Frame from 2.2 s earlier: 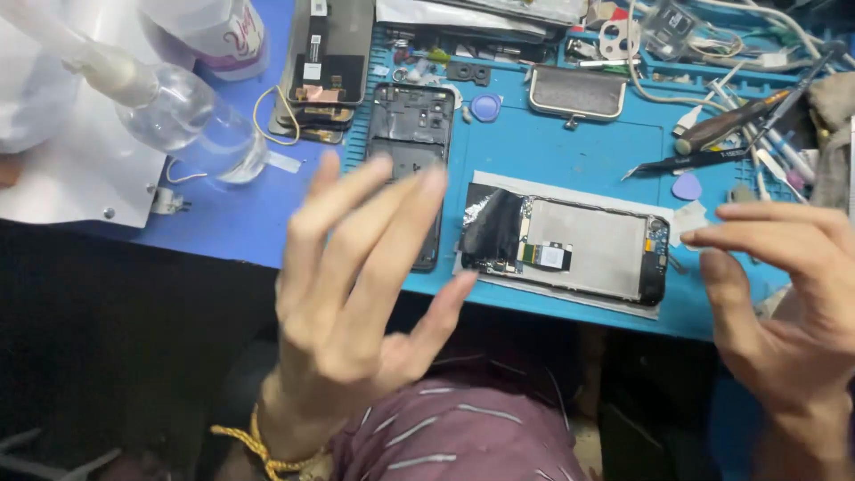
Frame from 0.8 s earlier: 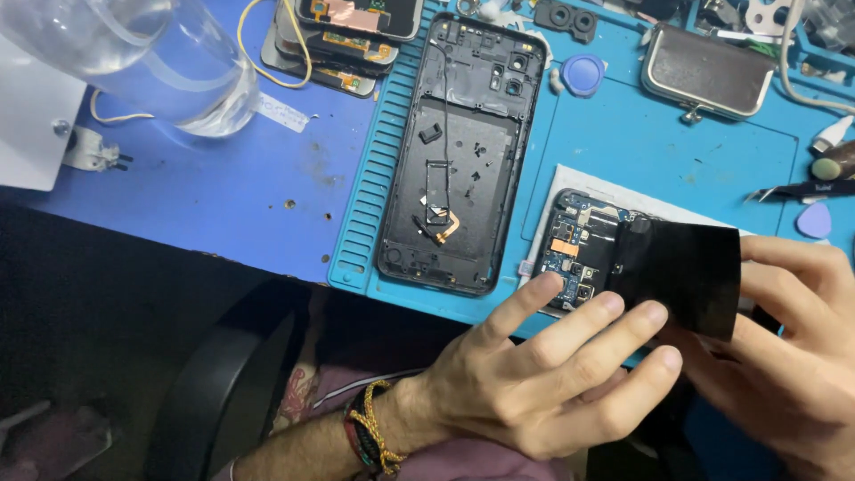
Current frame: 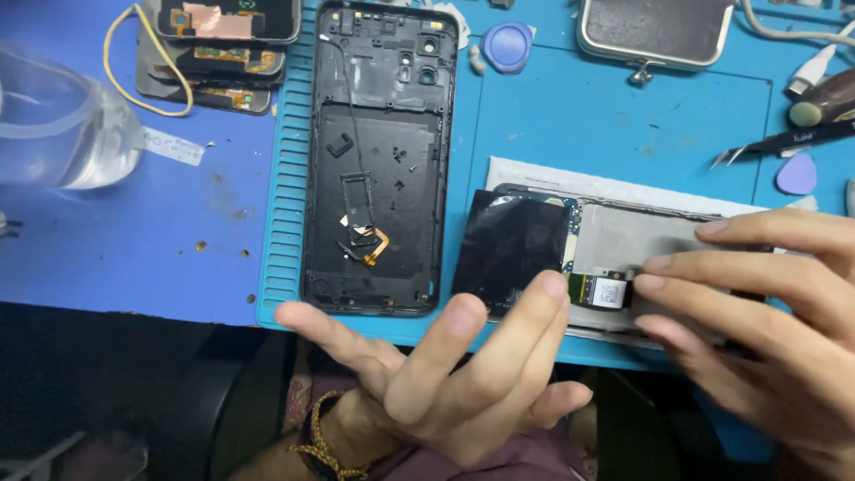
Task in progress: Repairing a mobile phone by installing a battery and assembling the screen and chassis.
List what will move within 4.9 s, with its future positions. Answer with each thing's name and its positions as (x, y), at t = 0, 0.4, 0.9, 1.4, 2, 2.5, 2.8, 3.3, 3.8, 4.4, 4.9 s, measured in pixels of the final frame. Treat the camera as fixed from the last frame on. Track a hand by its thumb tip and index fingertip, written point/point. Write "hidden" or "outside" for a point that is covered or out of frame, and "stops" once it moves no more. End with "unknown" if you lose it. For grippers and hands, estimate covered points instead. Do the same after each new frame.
black film flap on phone chassis: (513, 250) (535, 227) (519, 232) (448, 299) (557, 300) (548, 281) (534, 275) (505, 282) (481, 288) (574, 326) (604, 300)
left hand: (591, 406)/(574, 306) (604, 385)/(571, 294) (583, 360)/(561, 293) (541, 427)/(530, 388) (558, 397)/(587, 386) (562, 406)/(568, 378) (533, 374)/(544, 360) (496, 380)/(481, 306) (495, 374)/(487, 310) (522, 371)/(533, 307) (570, 371)/(530, 268)
right hand: (647, 315)/(652, 288) (628, 320)/(654, 293) (620, 316)/(631, 298) (616, 316)/(636, 279) (641, 320)/(663, 301) (642, 315)/(651, 311) (647, 320)/(659, 305) (641, 312)/(639, 296) (634, 306)/(635, 294) (642, 319)/(656, 299) (645, 324)/(656, 301)

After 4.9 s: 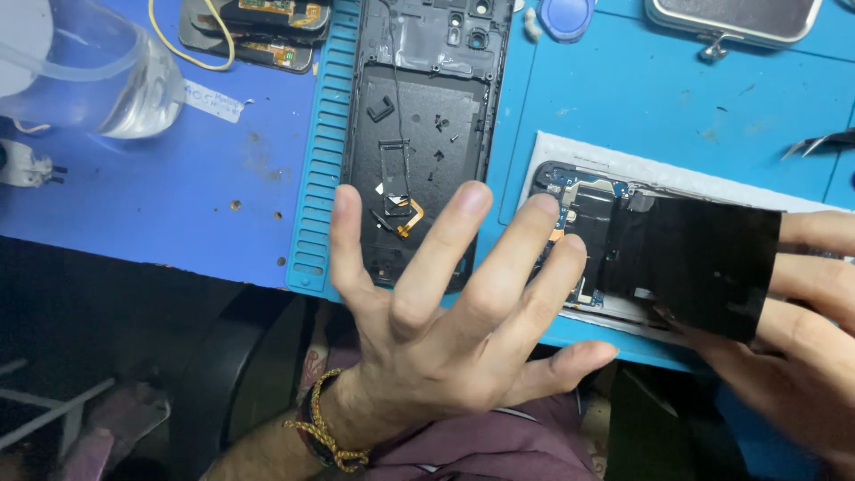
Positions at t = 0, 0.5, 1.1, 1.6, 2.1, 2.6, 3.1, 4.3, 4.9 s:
black film flap on phone chassis: hidden hidden hidden (711, 254) (691, 258) stops
left hand: (615, 355)/(572, 245) (516, 365)/(521, 294) (497, 346)/(516, 291) (446, 399)/(471, 352) (400, 393)/(417, 356) (409, 378)/(415, 348) (408, 380)/(418, 352) stops
right hand: (683, 320)/(700, 295) (708, 333)/(686, 283) (696, 309)/(692, 281) (754, 295)/(715, 277) (745, 351)/(735, 327) (755, 348)/(732, 327) (711, 328)/(707, 312) (669, 338)/(665, 309) (659, 343)/(657, 312)

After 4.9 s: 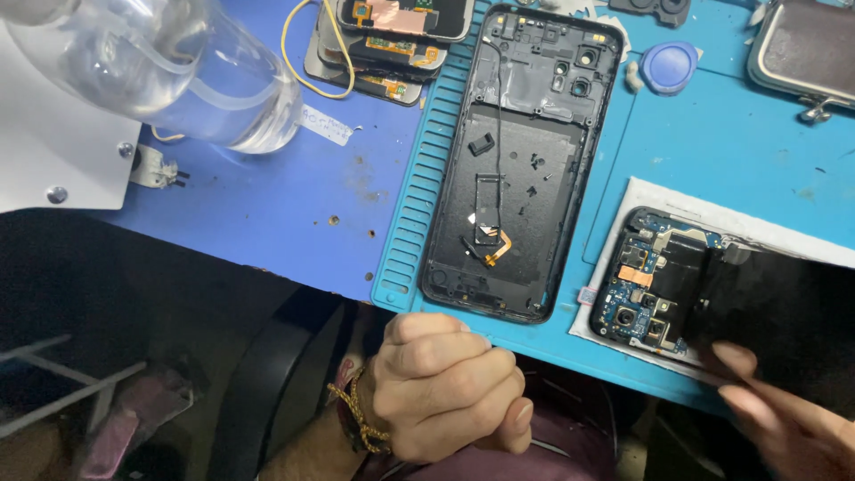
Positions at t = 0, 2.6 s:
left hand: (520, 408)/(516, 383) (586, 296)/(558, 209)

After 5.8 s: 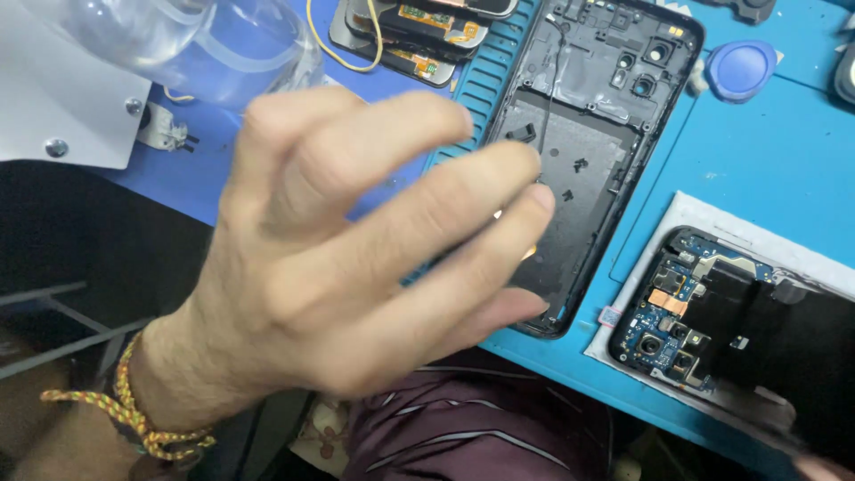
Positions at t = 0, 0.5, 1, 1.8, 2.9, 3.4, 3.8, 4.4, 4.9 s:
black film flap on phone chassis: (802, 361) (802, 361) (783, 359) (734, 355) (854, 412) stops
left hand: (551, 325)/(549, 191) (580, 385)/(551, 183) (547, 402)/(544, 354) outside/(749, 404) (403, 466)/(483, 418) (398, 472)/(485, 419) (539, 440)/(575, 417) outside unknown

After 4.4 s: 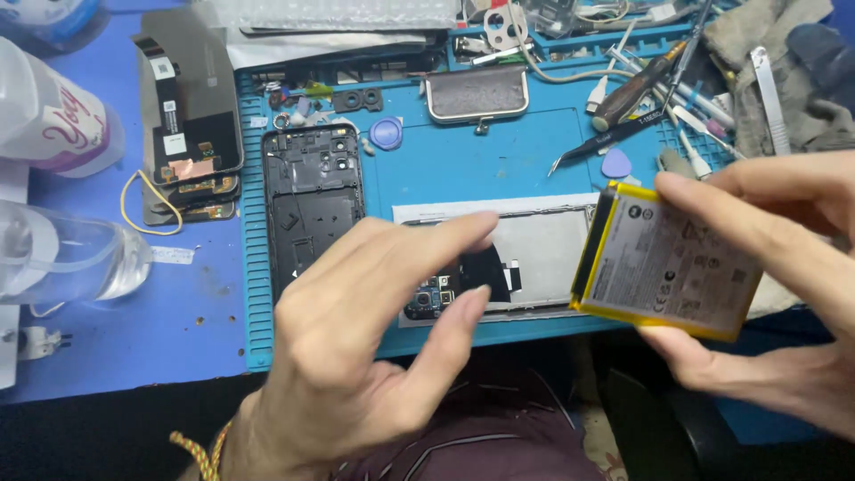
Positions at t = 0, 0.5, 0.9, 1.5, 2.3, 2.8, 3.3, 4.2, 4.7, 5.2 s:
yellow-edged Motorola battery: (668, 263) (677, 320) (640, 298) (576, 303) (712, 205) (661, 192) (591, 246) (541, 256) (508, 246) (508, 245)
black film flap on phone chassis: (482, 273) (482, 273) (482, 273) (482, 273) (439, 231) (413, 255) (415, 252) (398, 253) (400, 255) (404, 257)
left hand: (479, 289)/(482, 229) (558, 300)/(586, 258) (460, 224)/(474, 182) (529, 278)/(502, 289) (489, 272)/(489, 285) (447, 285)/(441, 289) (473, 330)/(439, 254) (435, 292)/(436, 230) (438, 287)/(435, 239) (448, 289)/(439, 233)
right hand: (660, 330)/(666, 173) (648, 381)/(647, 219) (632, 358)/(637, 224) (610, 340)/(609, 254) (695, 220)/(649, 172) (702, 138)/(615, 151) (638, 325)/(588, 215) (572, 320)/(532, 235) (580, 333)/(542, 248) (575, 330)/(540, 242)

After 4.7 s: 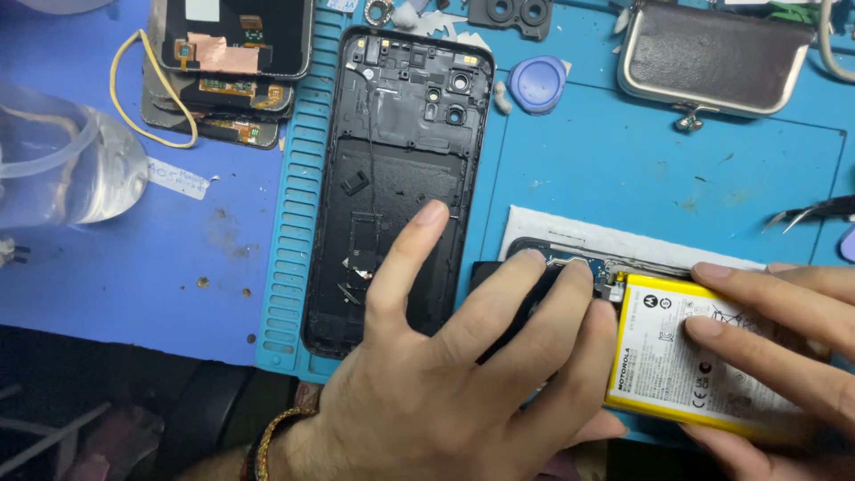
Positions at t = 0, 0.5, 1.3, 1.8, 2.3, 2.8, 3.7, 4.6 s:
black film flap on phone chassis: (518, 297) (519, 298) (518, 300) (516, 300) (513, 301) (512, 302) (519, 307) (528, 325)
left hand: (622, 441)/(605, 318) (629, 440)/(609, 301) (630, 446)/(613, 298) (622, 432)/(602, 301) (630, 406)/(597, 290) (643, 437)/(598, 286) (716, 458)/(616, 285) (688, 459)/(609, 314)
right hand: (695, 439)/(695, 319) (692, 434)/(698, 312) (711, 442)/(706, 309) (707, 434)/(707, 304) (708, 436)/(710, 307) (704, 439)/(710, 302) (689, 417)/(705, 302) (685, 418)/(720, 315)

